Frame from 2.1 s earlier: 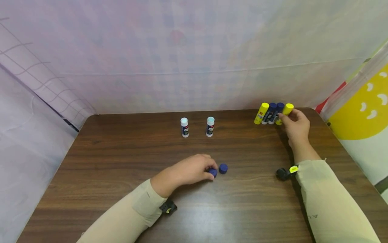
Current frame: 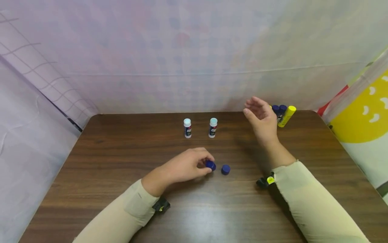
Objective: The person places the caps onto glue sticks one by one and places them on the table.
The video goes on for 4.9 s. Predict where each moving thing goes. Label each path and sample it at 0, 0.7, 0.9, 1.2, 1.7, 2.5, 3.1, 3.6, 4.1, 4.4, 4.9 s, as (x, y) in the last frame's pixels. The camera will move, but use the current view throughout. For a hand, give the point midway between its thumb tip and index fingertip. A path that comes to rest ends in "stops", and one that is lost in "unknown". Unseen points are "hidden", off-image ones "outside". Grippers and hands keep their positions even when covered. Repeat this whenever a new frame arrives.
right hand: (252, 105) (230, 112) (228, 113) (226, 115) (221, 119) (218, 126) stops

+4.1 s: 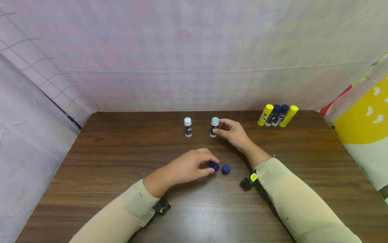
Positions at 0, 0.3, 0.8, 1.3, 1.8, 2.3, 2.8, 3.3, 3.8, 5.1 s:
navy and white glue stick: (214, 128) (214, 128) (215, 127) (215, 127) (216, 128) (216, 130) (214, 133) (212, 137) stops
blue glue stick cap: (214, 166) (213, 165) (213, 162) (213, 157) (211, 147) (206, 139) (202, 134) stops
left hand: (221, 165) (220, 165) (220, 162) (220, 157) (216, 148) (211, 139) (207, 135) stops
right hand: (218, 127) (219, 127) (219, 127) (219, 127) (220, 128) (220, 129) (217, 133) (215, 137) (214, 138) (213, 139)

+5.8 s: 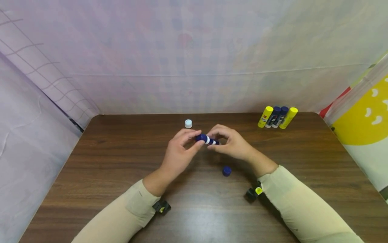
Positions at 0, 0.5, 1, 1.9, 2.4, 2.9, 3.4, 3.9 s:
navy and white glue stick: (212, 142) (211, 142) (211, 142) (210, 142) (211, 141) (214, 137) (227, 127) (245, 116)
blue glue stick cap: (202, 138) (202, 140) (202, 139) (201, 139) (202, 138) (206, 132) (222, 121) (243, 105)
left hand: (208, 137) (209, 137) (209, 137) (208, 137) (210, 136) (211, 134) (220, 135) (229, 140)
right hand: (213, 143) (212, 144) (211, 143) (211, 143) (211, 142) (216, 138) (230, 129) (247, 115)

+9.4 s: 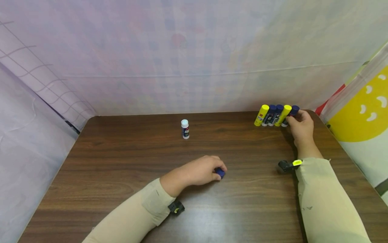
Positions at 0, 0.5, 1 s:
right hand: (293, 115) (296, 108) (310, 104)

